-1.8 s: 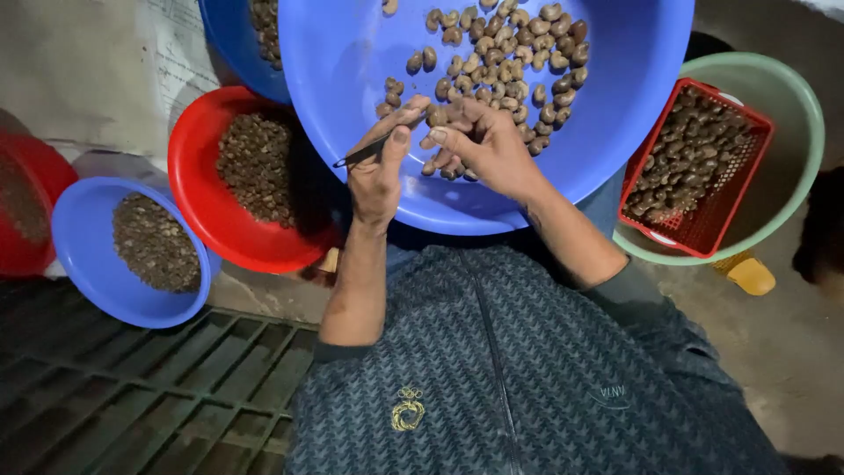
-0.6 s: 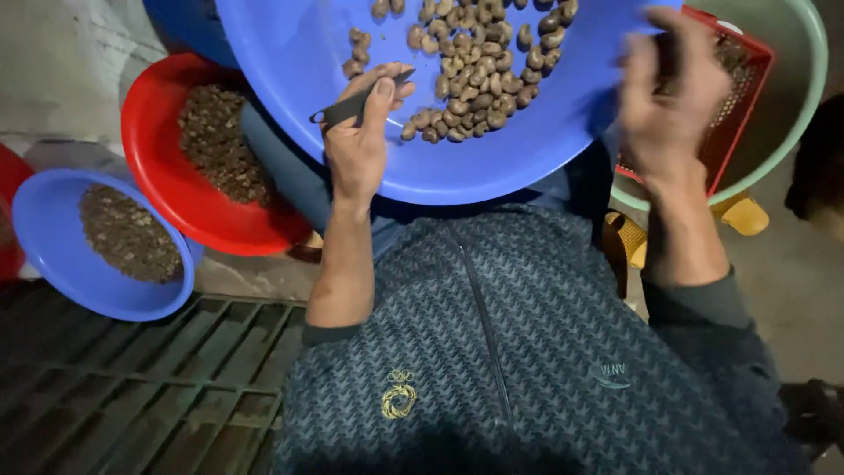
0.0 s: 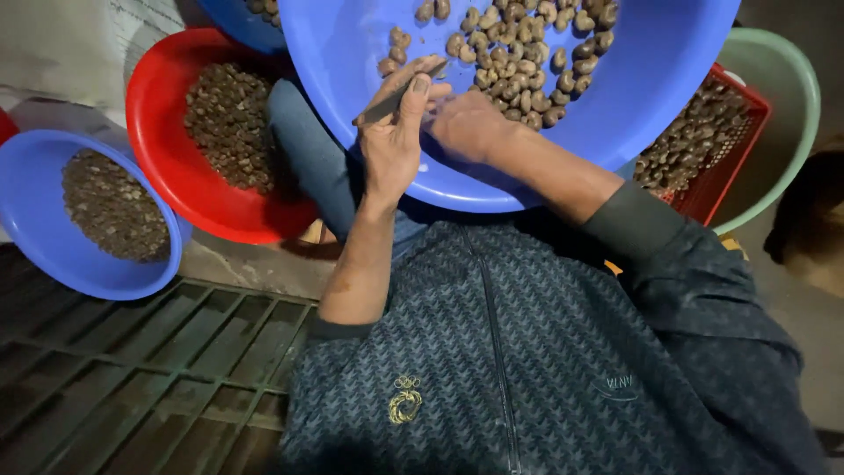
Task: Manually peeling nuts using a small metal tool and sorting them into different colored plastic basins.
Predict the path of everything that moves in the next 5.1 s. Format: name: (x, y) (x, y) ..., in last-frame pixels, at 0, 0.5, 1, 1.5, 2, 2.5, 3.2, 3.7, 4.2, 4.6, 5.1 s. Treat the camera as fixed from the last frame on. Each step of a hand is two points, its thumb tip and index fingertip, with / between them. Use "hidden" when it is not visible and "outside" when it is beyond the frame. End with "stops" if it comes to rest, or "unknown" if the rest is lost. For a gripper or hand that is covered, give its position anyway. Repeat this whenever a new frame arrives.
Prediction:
small dark peeling knife: (396, 98) (393, 107) (390, 108) (392, 110) (390, 104) (402, 101) (400, 107) (400, 108) (408, 116) (400, 119) (399, 114)
brown cashew nut: hidden (451, 71) (447, 82) (453, 84) (587, 58) hidden hidden hidden hidden hidden hidden
left hand: (423, 86)/(427, 61) (422, 95)/(428, 68) (415, 95)/(423, 74) (421, 97)/(431, 77) (420, 91)/(432, 69) (429, 90)/(437, 70) (428, 97)/(435, 74) (431, 88)/(443, 80) (438, 93)/(442, 81) (429, 103)/(437, 85) (421, 102)/(431, 78)
right hand: (445, 129)/(447, 129) (448, 92)/(453, 57) (441, 101)/(457, 81) (449, 99)/(457, 98) (578, 76)/(595, 57) (717, 166)/(720, 166) (480, 88)/(476, 55) (456, 62)/(448, 52) (463, 82)/(446, 68) (463, 102)/(454, 75) (463, 100)/(457, 75)

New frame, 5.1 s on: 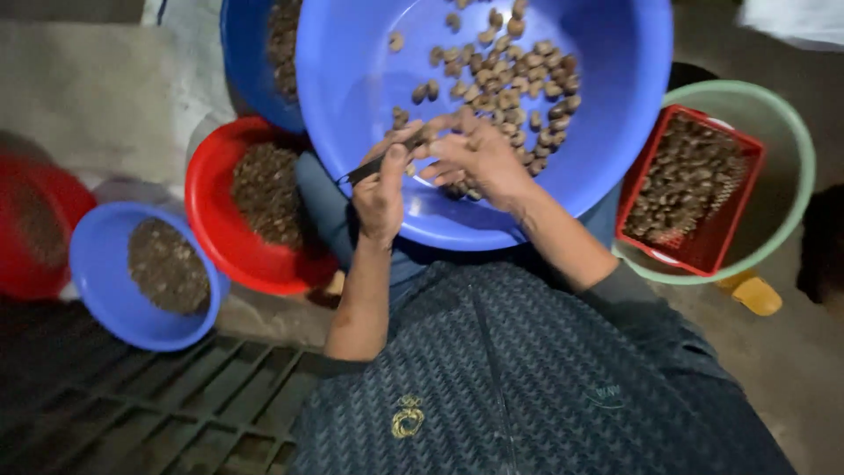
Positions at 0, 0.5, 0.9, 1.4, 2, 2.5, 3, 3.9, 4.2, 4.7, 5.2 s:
small dark peeling knife: (381, 161) (381, 162) (379, 163) (382, 164) (395, 174) (385, 157) (394, 153) (397, 161) (401, 164) (379, 163) (383, 162)
brown cashew nut: (429, 135) (428, 137) (432, 140) (432, 138) (444, 146) hidden hidden hidden hidden hidden hidden
left hand: (398, 150)/(406, 130) (400, 154)/(407, 135) (399, 153)/(409, 136) (401, 152)/(411, 134) (423, 159)/(433, 145) (412, 149)/(418, 135) (420, 146)/(423, 130) (423, 150)/(430, 144) (425, 151)/(433, 148) (404, 135)/(409, 135) (400, 148)/(408, 135)
right hand: (436, 146)/(431, 126) (434, 150)/(434, 125) (438, 153)/(438, 127) (438, 143)/(436, 125) (447, 154)/(445, 136) (734, 129)/(794, 123) (735, 168)/(781, 166) (459, 156)/(448, 150) (453, 160)/(445, 152) (429, 143)/(435, 137) (433, 148)/(443, 123)

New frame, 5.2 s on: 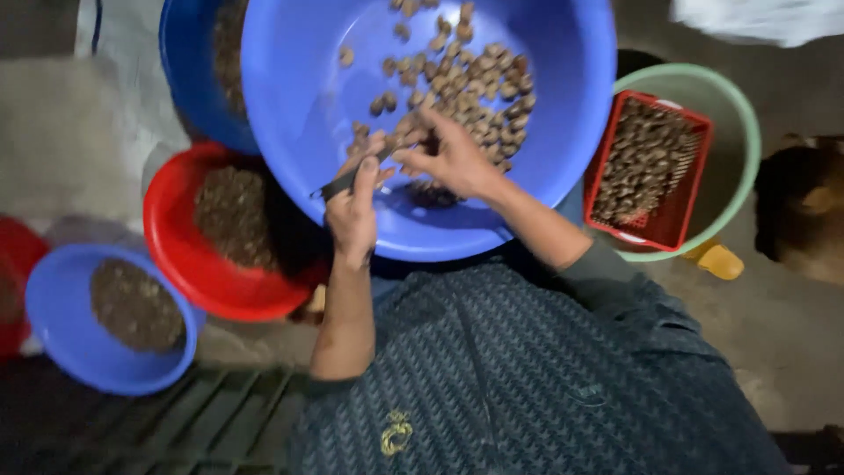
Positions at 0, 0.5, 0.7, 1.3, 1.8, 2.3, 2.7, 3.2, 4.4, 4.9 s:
left hand: (369, 160)/(376, 146) (361, 160)/(367, 140) (377, 166)/(380, 147) (368, 162)/(371, 143) (379, 159)/(388, 141) (384, 154)/(388, 136) (370, 159)/(376, 143) (377, 154)/(387, 145) (376, 165)/(386, 154) (386, 172)/(396, 159)
right hand: (402, 156)/(410, 130) (395, 165)/(393, 136) (393, 163)/(400, 146) (407, 151)/(399, 141) (674, 148)/(714, 139) (662, 118)/(677, 103) (420, 194)/(416, 183) (415, 187)/(414, 179) (416, 173)/(412, 140) (412, 169)/(412, 145)

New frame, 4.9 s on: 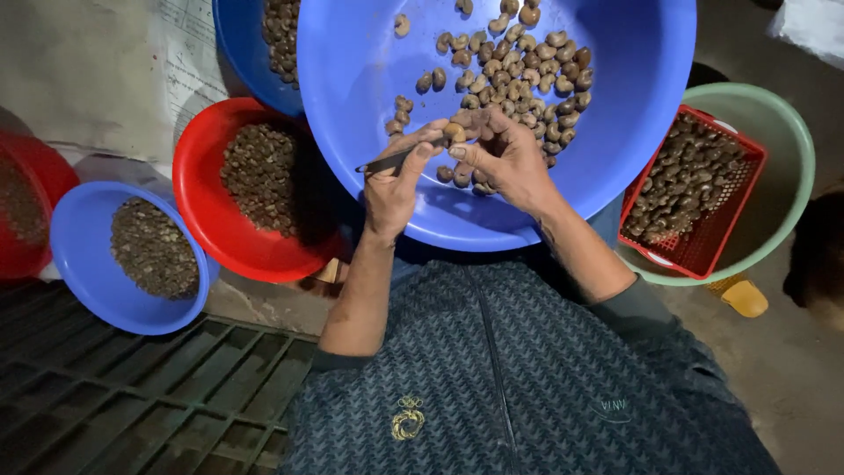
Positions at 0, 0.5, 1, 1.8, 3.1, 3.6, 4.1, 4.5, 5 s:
small dark peeling knife: (396, 158) (392, 151) (401, 162) (396, 139) (389, 142) (397, 151) (397, 158) (391, 155) (391, 150)
left hand: (427, 146)/(439, 134) (414, 141)/(429, 129) (435, 151)/(443, 143) (422, 131)/(428, 116) (412, 131)/(421, 116) (427, 147)/(437, 132) (433, 152)/(439, 138) (426, 151)/(432, 133) (421, 141)/(425, 124)
right hand: (453, 146)/(456, 122) (454, 149)/(460, 125) (463, 148)/(467, 132) (727, 201)/(770, 186) (464, 150)/(464, 121) (438, 148)/(451, 117) (443, 149)/(455, 118) (445, 147)/(450, 131) (516, 124)/(514, 108)

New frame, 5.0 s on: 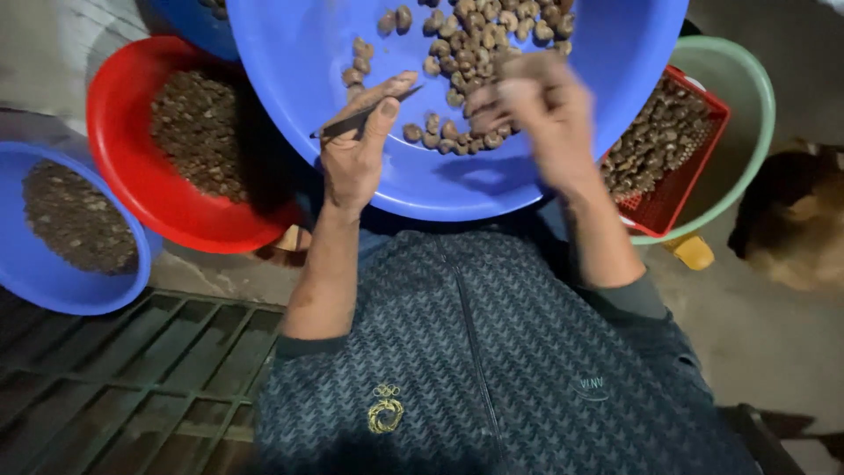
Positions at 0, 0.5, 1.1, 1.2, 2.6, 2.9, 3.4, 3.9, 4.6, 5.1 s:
small dark peeling knife: (361, 117) (373, 105) (375, 113) (375, 113) (365, 123) (361, 122) (361, 124) (367, 130) (368, 129) (375, 116)
left hand: (396, 108)/(400, 86) (406, 95)/(414, 77) (405, 106)/(411, 87) (406, 105)/(411, 88) (402, 116)/(405, 94) (398, 113)/(407, 93) (399, 112)/(409, 98) (403, 119)/(413, 106) (409, 120)/(416, 107) (404, 107)/(414, 89)
right hand: (505, 89)/(502, 70) (679, 173)/(690, 151) (477, 90)/(477, 74) (479, 97)/(477, 86) (432, 117)/(434, 95) (423, 121)/(429, 82) (425, 119)/(434, 78) (426, 120)/(446, 88) (419, 126)/(439, 90) (673, 102)/(701, 90)

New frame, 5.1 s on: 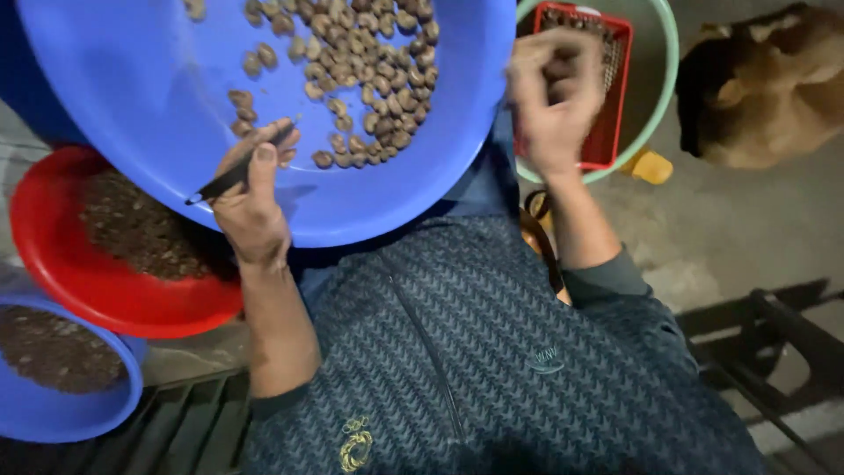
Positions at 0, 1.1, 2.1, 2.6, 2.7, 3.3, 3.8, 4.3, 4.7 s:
small dark peeling knife: (240, 170) (238, 165) (241, 169) (248, 175) (237, 179) (243, 174) (249, 177) (256, 167) (263, 165)
brown cashew nut: hidden hidden (304, 124) (295, 133) (294, 140) (304, 137) (355, 105) hidden hidden
left hand: (266, 152)/(272, 130) (264, 150)/(269, 128) (268, 152)/(267, 128) (277, 157)/(275, 136) (259, 153)/(271, 139) (271, 148)/(278, 137) (274, 154)/(284, 143) (282, 148)/(289, 130) (290, 147)/(289, 132)
right hand: (523, 61)/(540, 43) (352, 146)/(332, 133) (309, 140)/(292, 108) (302, 153)/(292, 113) (306, 153)/(290, 112) (301, 157)/(310, 133) (362, 119)/(362, 99) (596, 112)/(600, 106) (583, 119)/(592, 107)

